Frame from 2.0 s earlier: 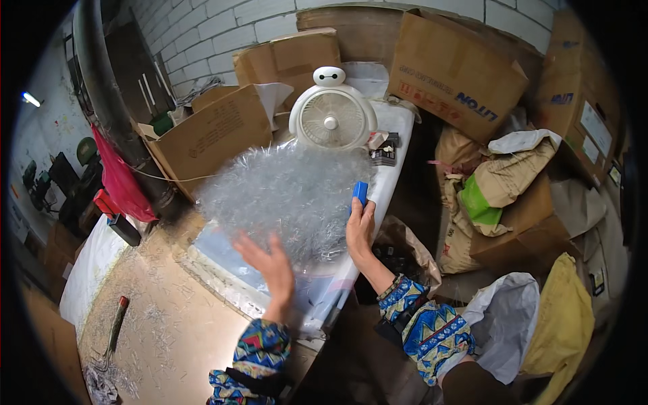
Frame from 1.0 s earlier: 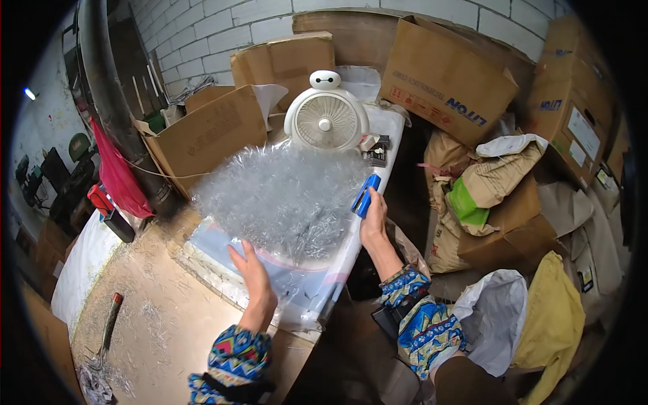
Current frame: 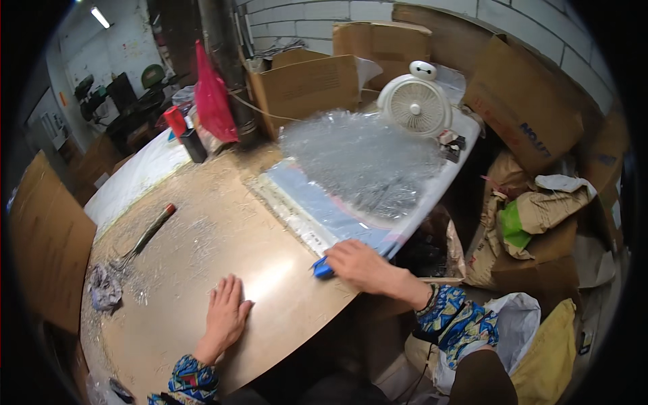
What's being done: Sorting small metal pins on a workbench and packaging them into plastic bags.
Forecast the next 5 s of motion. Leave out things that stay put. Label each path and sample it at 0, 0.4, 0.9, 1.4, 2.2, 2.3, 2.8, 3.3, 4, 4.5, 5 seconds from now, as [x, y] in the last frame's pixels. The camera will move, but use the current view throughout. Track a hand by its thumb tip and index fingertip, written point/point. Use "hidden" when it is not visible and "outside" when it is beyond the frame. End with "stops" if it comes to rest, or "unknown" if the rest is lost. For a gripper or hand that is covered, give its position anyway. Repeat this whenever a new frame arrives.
blue stapler: [325, 267] [333, 232] [334, 259] stops
metal hand rake with red-tipped handle: [146, 237] [146, 237] [146, 237] [146, 237] [88, 227] [85, 231] [99, 240] [107, 250] [94, 278] stops
crumpled grey-white rag: [104, 288] [104, 288] [104, 288] [104, 288] [104, 288] [104, 288] [104, 288] [104, 288] [104, 288] [104, 288] [117, 306]
bunch of small metal pins: [182, 258] [182, 258] [182, 258] [182, 258] [157, 276] [154, 281] [157, 304] [166, 304] [161, 317] [155, 289] [178, 273]
left hand: [249, 305]/[236, 281] [260, 368]/[243, 340] [223, 379]/[206, 353] [143, 295]/[131, 279] [102, 254]/[99, 250] [100, 257]/[97, 252] [121, 268]/[120, 257] [144, 306]/[135, 295] [136, 324]/[132, 322] [135, 298]/[141, 293] [139, 310]/[137, 300]
right hand: [341, 269]/[334, 261] [336, 245]/[343, 238] [350, 266]/[341, 241] [195, 253]/[200, 234] [130, 251]/[128, 239] [125, 270]/[120, 259] [148, 281]/[137, 272] [143, 249]/[149, 236] [173, 314]/[158, 289] [166, 299]/[153, 279] [171, 268]/[170, 260]

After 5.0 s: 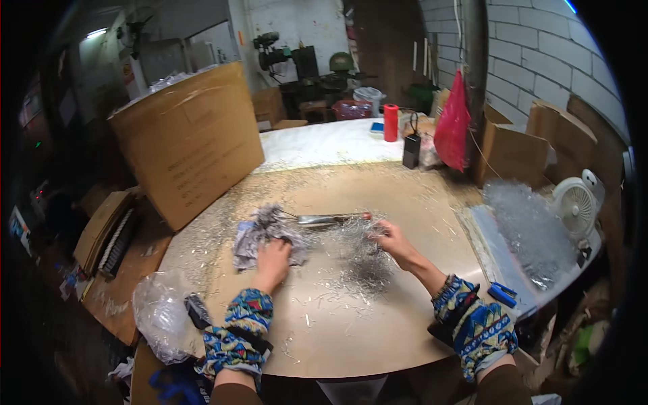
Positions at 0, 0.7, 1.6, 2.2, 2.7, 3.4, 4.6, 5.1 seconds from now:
crumpled grey-white rag: [265, 239] [253, 231] stops
bunch of small metal pins: [362, 248] [346, 249] [359, 253] [387, 226] [379, 190] [392, 206] [397, 201] [370, 182]
left hand: [284, 255]/[287, 246] [320, 235]/[317, 226] [309, 261]/[305, 247] [337, 291]/[336, 275] [381, 309]/[386, 287] [376, 273]/[376, 258] [361, 277]/[359, 258] [322, 289]/[318, 269]
right hand: [369, 241]/[366, 234] [358, 259]/[358, 244] [365, 244]/[363, 239] [377, 196]/[379, 192] [363, 195]/[370, 189] [400, 195]/[390, 192] [406, 186]/[394, 188] [364, 185]/[370, 184]

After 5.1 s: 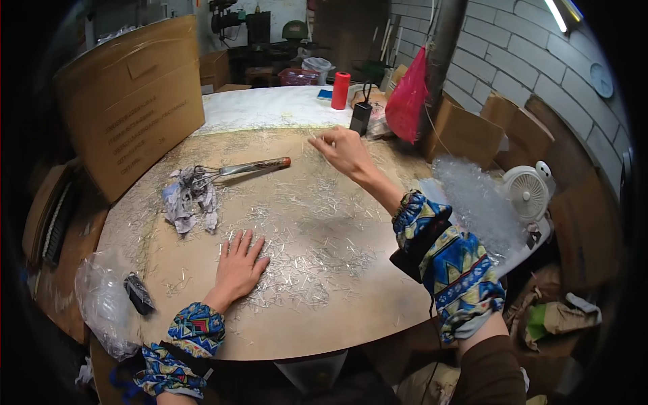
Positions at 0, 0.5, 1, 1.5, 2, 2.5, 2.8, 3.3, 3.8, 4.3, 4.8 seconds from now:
bunch of small metal pins: [319, 144] [307, 208] [310, 149] [317, 152] [311, 185] [327, 153] [300, 248] stops
left hand: [265, 260]/[260, 239] [256, 261]/[252, 241] [295, 222]/[295, 212] [297, 236]/[295, 215] [258, 250]/[247, 230] [253, 254]/[230, 230] [251, 315]/[225, 283] [252, 320]/[227, 291] [254, 318]/[234, 292] [277, 293]/[247, 272] [157, 323]/[143, 315]
right hand: [311, 148]/[317, 147] [309, 202]/[311, 197] [311, 149]/[307, 147] [317, 148]/[313, 143] [306, 184]/[305, 184] [326, 151]/[324, 148] [349, 168]/[347, 167] [369, 195]/[367, 190] [370, 205]/[369, 204] [345, 301]/[338, 275] [274, 362]/[255, 341]

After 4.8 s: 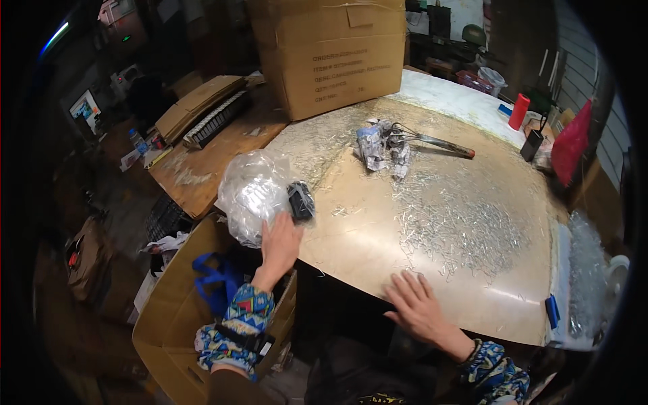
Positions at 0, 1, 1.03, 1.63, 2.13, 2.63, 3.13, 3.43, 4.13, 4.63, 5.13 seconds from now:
small clear plastic bag: hidden [413, 347] [411, 359] [393, 371] [387, 361] [394, 365] [389, 363] [394, 361] [392, 364] [388, 370] [470, 313]
left hand: [300, 233]/[289, 220] [391, 338]/[391, 340] [389, 342]/[388, 345] [373, 362]/[373, 359] [375, 352]/[378, 348] [384, 358]/[396, 351] [383, 368]/[389, 367] [385, 368]/[392, 365] [383, 377]/[394, 368] [374, 386]/[391, 374] [393, 343]/[408, 324]
right hand: [391, 312]/[393, 285] [412, 346]/[408, 343] [410, 353]/[406, 350] [408, 373]/[407, 370] [458, 277]/[461, 259] [437, 282]/[436, 260] [402, 305]/[416, 283] [416, 333]/[421, 306] [413, 364]/[415, 353] [403, 381]/[412, 357] [472, 308]/[474, 309]

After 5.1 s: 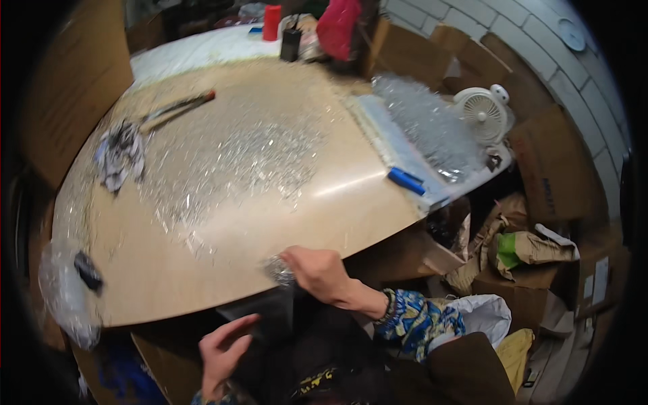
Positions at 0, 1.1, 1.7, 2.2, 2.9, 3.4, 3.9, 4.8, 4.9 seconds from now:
small clear plastic bag: [279, 269] [376, 192] stops
small clear plastic bag: hidden hidden hidden [113, 317] [274, 373] [276, 349] [272, 345] [278, 346] [278, 344]
left hand: [248, 340]/[243, 313] [288, 263]/[275, 233] [102, 303]/[84, 297] [151, 331]/[148, 319] [267, 364]/[264, 362] [266, 347]/[259, 340] [261, 340]/[261, 334] [285, 345]/[289, 339] [284, 347]/[288, 341]
right hand: [291, 253]/[294, 251] [361, 220]/[378, 200] [267, 251]/[261, 234] [224, 306]/[206, 290] [295, 353]/[293, 349] [295, 335]/[290, 331] [230, 261]/[216, 247] [263, 320]/[243, 301] [277, 320]/[253, 310]

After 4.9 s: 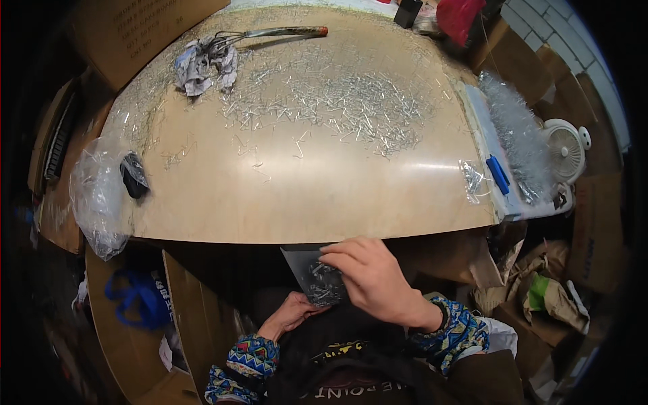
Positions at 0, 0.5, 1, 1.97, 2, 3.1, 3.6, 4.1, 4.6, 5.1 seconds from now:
small clear plastic bag: [323, 300] [325, 300] [314, 315] [405, 224] [410, 222] [463, 155] stops
small clear plastic bag: hidden hidden hidden hidden hidden [175, 212] [298, 303] [301, 323] [326, 323] [315, 305]
left hand: [321, 304]/[327, 299] [326, 315]/[335, 296] [315, 328]/[326, 303] [324, 290]/[327, 263] [325, 290]/[328, 263] [195, 244]/[193, 231] [284, 291]/[287, 283] [297, 292]/[295, 294] [309, 314]/[304, 308] [302, 297]/[294, 288]
right hand: [345, 275]/[327, 259] [354, 286]/[342, 275] [334, 317]/[323, 295] [415, 203]/[415, 209] [417, 201]/[418, 209] [346, 221]/[343, 208] [304, 292]/[302, 282] [317, 299]/[309, 292] [346, 318]/[341, 313] [364, 238]/[359, 225]

